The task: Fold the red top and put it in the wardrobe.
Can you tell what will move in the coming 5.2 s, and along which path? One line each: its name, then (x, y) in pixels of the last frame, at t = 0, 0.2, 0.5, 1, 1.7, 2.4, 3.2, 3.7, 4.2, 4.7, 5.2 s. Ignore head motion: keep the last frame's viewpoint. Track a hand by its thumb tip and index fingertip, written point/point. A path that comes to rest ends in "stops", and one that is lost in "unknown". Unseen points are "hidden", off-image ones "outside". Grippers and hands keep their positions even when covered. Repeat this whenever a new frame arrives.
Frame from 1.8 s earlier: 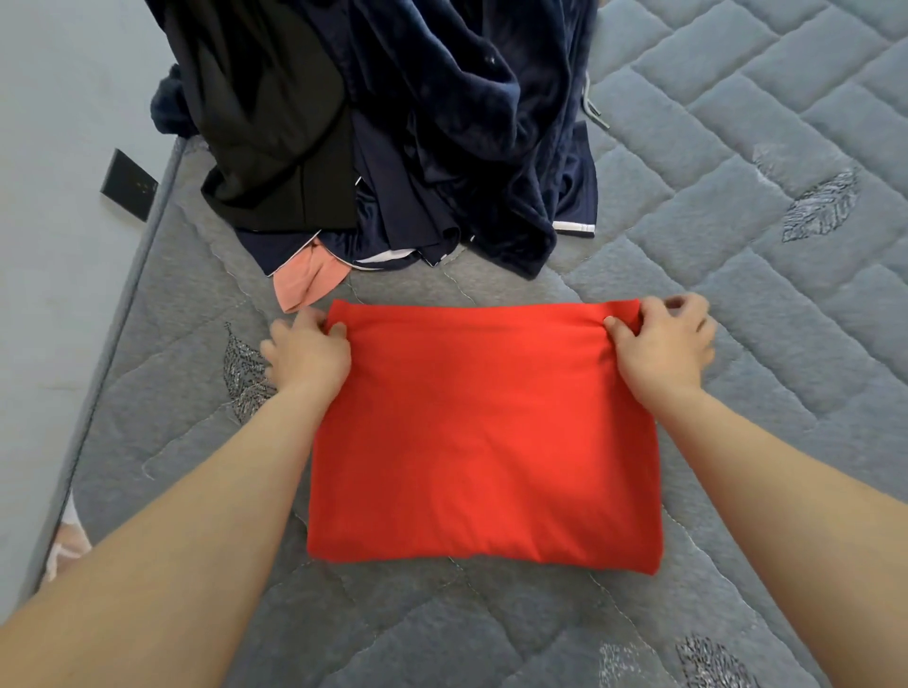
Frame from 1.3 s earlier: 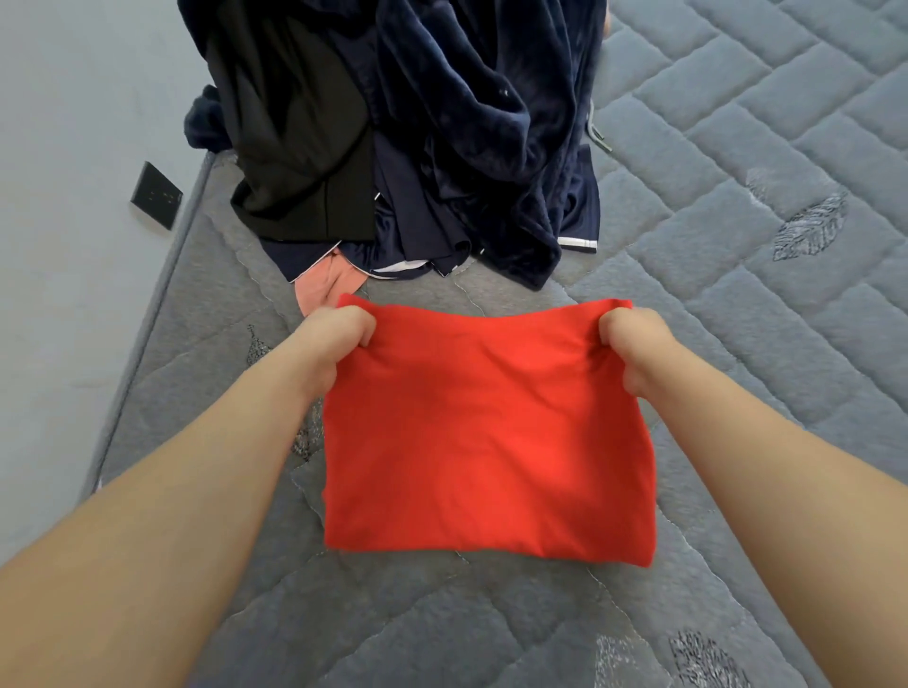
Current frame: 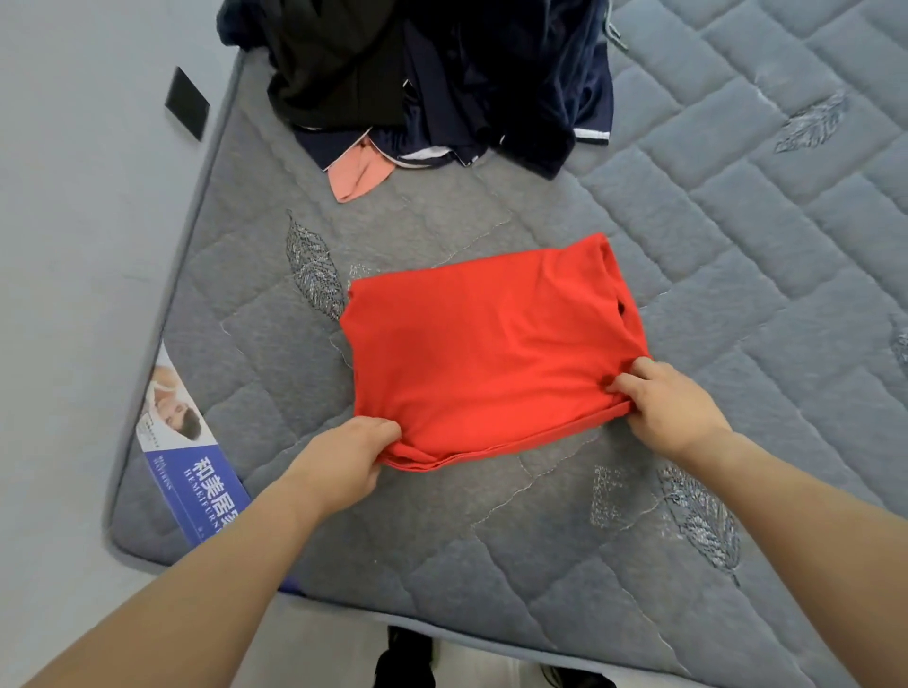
red top: (494, 355) (491, 364) (507, 366) (520, 359) (556, 361) (578, 377) (597, 375) (907, 633) hidden hidden hidden
left hand: (369, 460)/(391, 446) (387, 490)/(405, 471) (356, 298)/(354, 283) (392, 268)/(400, 256) (592, 226)/(582, 241) (595, 245)/(559, 253) (614, 275)/(565, 295) outside unknown
right hand: (632, 413)/(609, 390) (639, 426)/(623, 386) (421, 526)/(409, 448) (416, 428)/(421, 414) (599, 390)/(634, 396) (630, 370)/(643, 376) (671, 360)/(650, 359) outside unknown

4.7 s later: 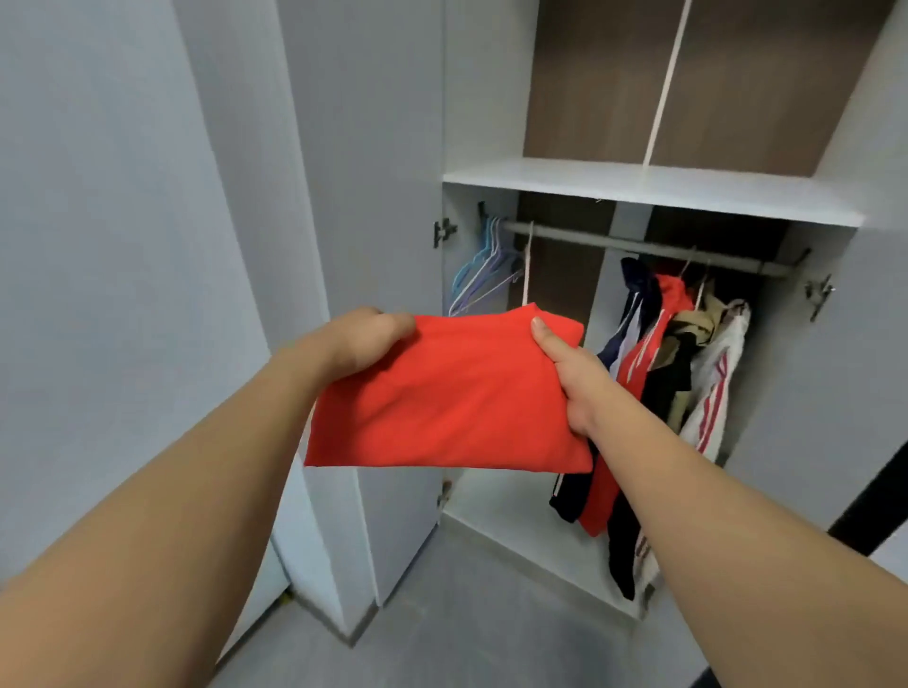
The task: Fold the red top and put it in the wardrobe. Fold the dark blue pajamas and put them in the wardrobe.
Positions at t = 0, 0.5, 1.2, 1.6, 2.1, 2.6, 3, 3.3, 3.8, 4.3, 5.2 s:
red top: (454, 393) (536, 184) (548, 154) (552, 165) (564, 161) (564, 159) (560, 142) (560, 142) (560, 142) hidden hidden
left hand: (412, 328)/(394, 355) (496, 138)/(479, 154) (524, 118)/(514, 119) (550, 156)/(543, 154) (557, 153)/(553, 149) (556, 152)/(552, 148) (582, 125)/(579, 117) (623, 131)/(624, 124) (749, 163)/(776, 135) outside unknown
right hand: (525, 318)/(519, 341) (601, 122)/(592, 140) (591, 127)/(599, 138) (569, 152)/(582, 158) (581, 152)/(595, 152) (583, 146)/(598, 148) (627, 136)/(640, 133) (664, 149)/(689, 140) (794, 205)/(862, 175) outside unknown

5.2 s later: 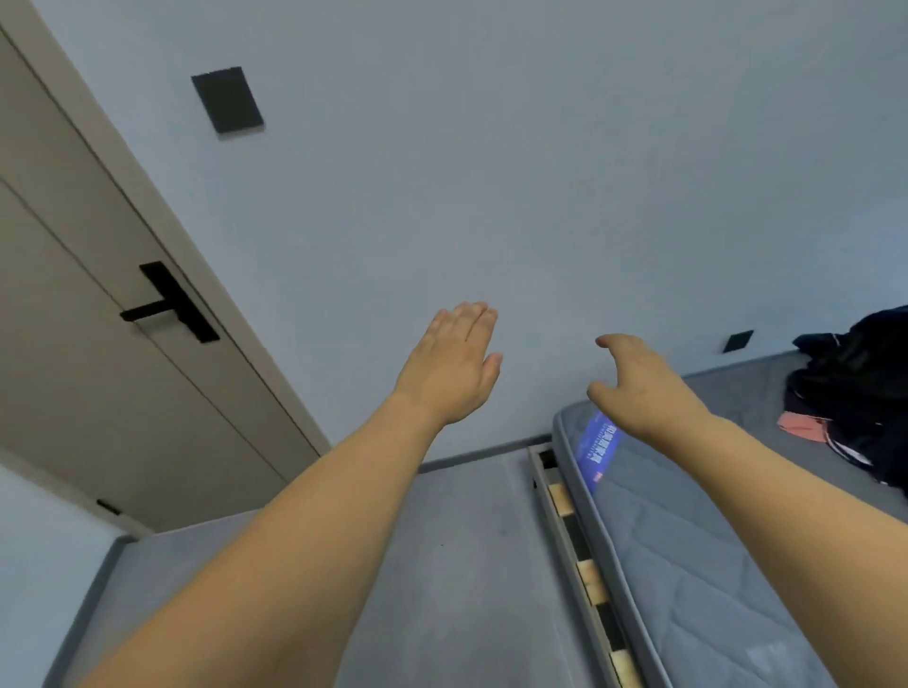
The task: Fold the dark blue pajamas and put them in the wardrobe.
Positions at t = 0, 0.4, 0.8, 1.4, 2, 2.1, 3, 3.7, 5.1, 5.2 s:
dark blue velvet pajama top: (891, 348) (891, 348) (891, 348) (891, 348) outside outside (865, 561) (836, 584) (841, 571) (831, 585)
left hand: (494, 347)/(487, 302) (709, 373)/(711, 343) (785, 392)/(792, 370) outside (882, 464)/(901, 469) (885, 465)/(897, 470) (772, 521)/(766, 519) (733, 541)/(723, 540) (805, 535)/(762, 523) (790, 505)/(740, 491)
right hand: (596, 381)/(600, 337) (826, 429)/(840, 402) outside outside outside outside (854, 679)/outside (846, 687)/outside outside outside

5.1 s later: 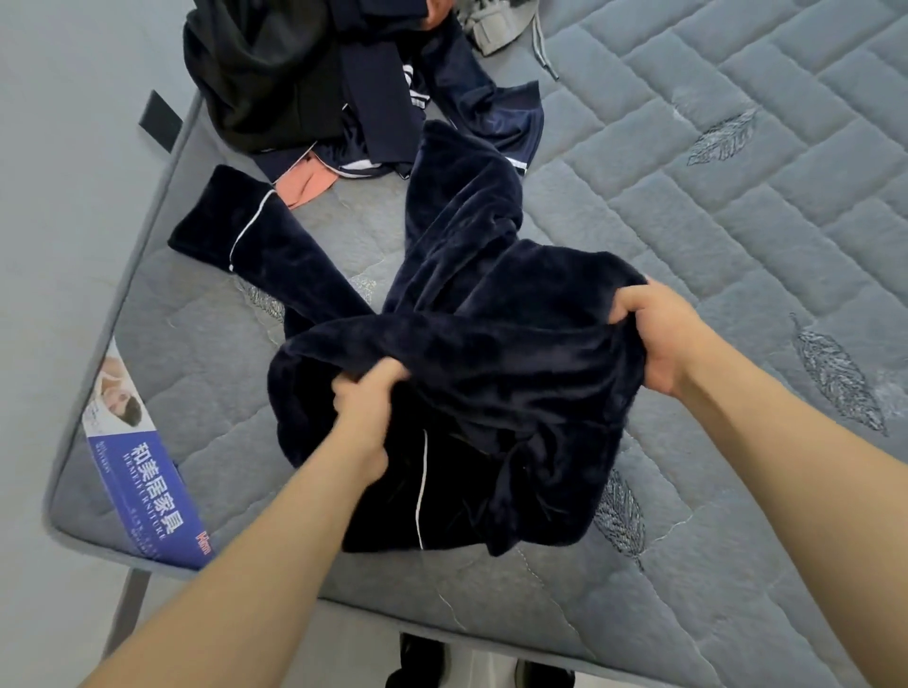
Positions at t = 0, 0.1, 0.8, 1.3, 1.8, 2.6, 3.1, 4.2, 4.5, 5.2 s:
dark blue velvet pajama top: (468, 355) (477, 377) (517, 365) (526, 360) (515, 405) hidden outside (571, 331) (659, 307) (586, 424)
left hand: (409, 356)/(375, 368) (362, 333)/(321, 359) (359, 352)/(358, 323) (387, 312)/(388, 299) (368, 442)/(382, 393) unknown
right hand: (604, 327)/(584, 300) (592, 350)/(593, 354) (541, 402)/(537, 378) (571, 406)/(610, 330) (645, 461)/(631, 408) unknown

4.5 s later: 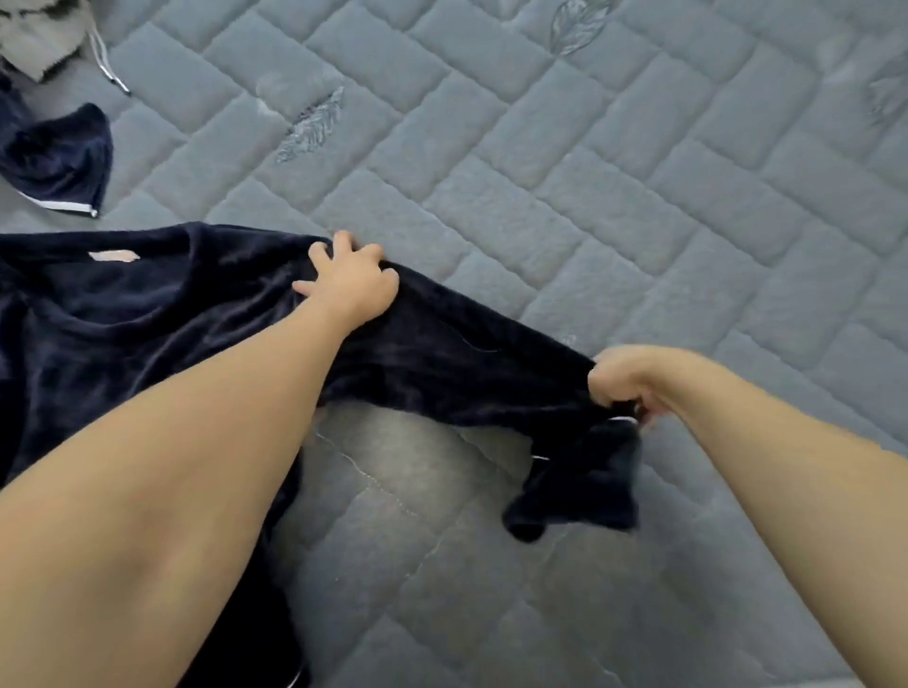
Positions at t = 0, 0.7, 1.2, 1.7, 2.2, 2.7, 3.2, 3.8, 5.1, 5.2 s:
dark blue velvet pajama top: (128, 369) (175, 492) (91, 503) (45, 465) outside outside outside outside (99, 469) (99, 469)
left hand: (382, 271)/(378, 271) (120, 445)/(86, 407) outside outside outside outside outside outside (86, 288)/(62, 247) (163, 315)/(146, 270)
right hand: (607, 406)/(592, 412) (296, 422)/(279, 377) outside outside outside outside outside (92, 239)/(87, 280) (287, 261)/(290, 286) (338, 288)/(352, 294)

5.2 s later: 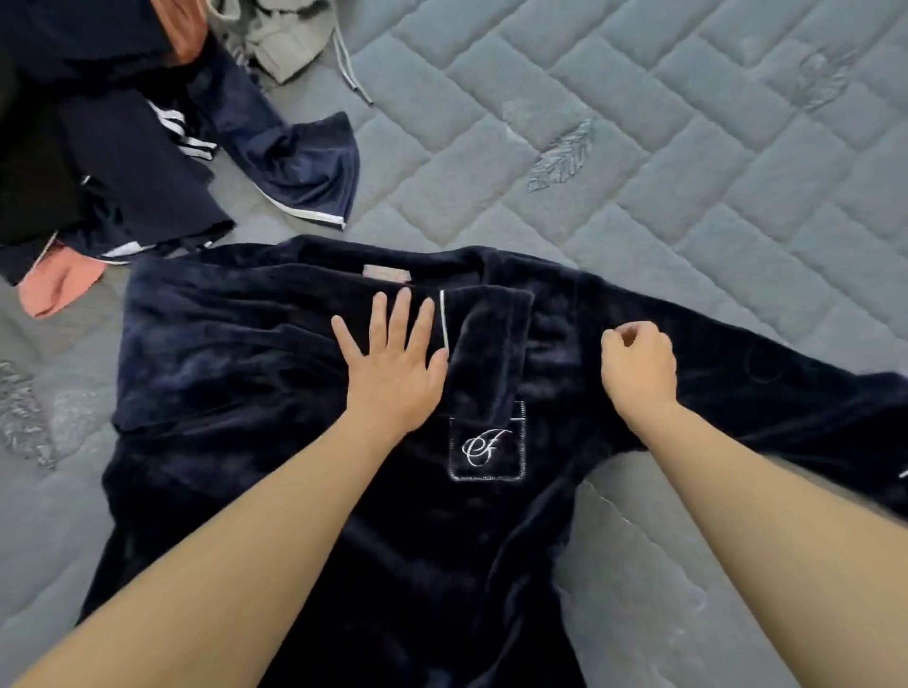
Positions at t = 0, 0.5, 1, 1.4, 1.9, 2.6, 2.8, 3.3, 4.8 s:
dark blue velvet pajama top: (383, 511) (516, 530) (622, 529) (652, 530) (668, 554) (391, 528) (379, 517) (345, 498) (337, 525)
left hand: (442, 344)/(418, 294) (760, 465)/(771, 416) (779, 474)/(790, 415) (818, 468)/(789, 456) (876, 478)/(866, 486) (268, 379)/(274, 377) (235, 361)/(192, 382) (163, 309)/(61, 306) (214, 571)/(158, 602)
right hand: (618, 331)/(617, 336) outside outside outside outside (499, 316)/(519, 296) (475, 365)/(542, 343) (396, 352)/(415, 292) (458, 529)/(553, 523)

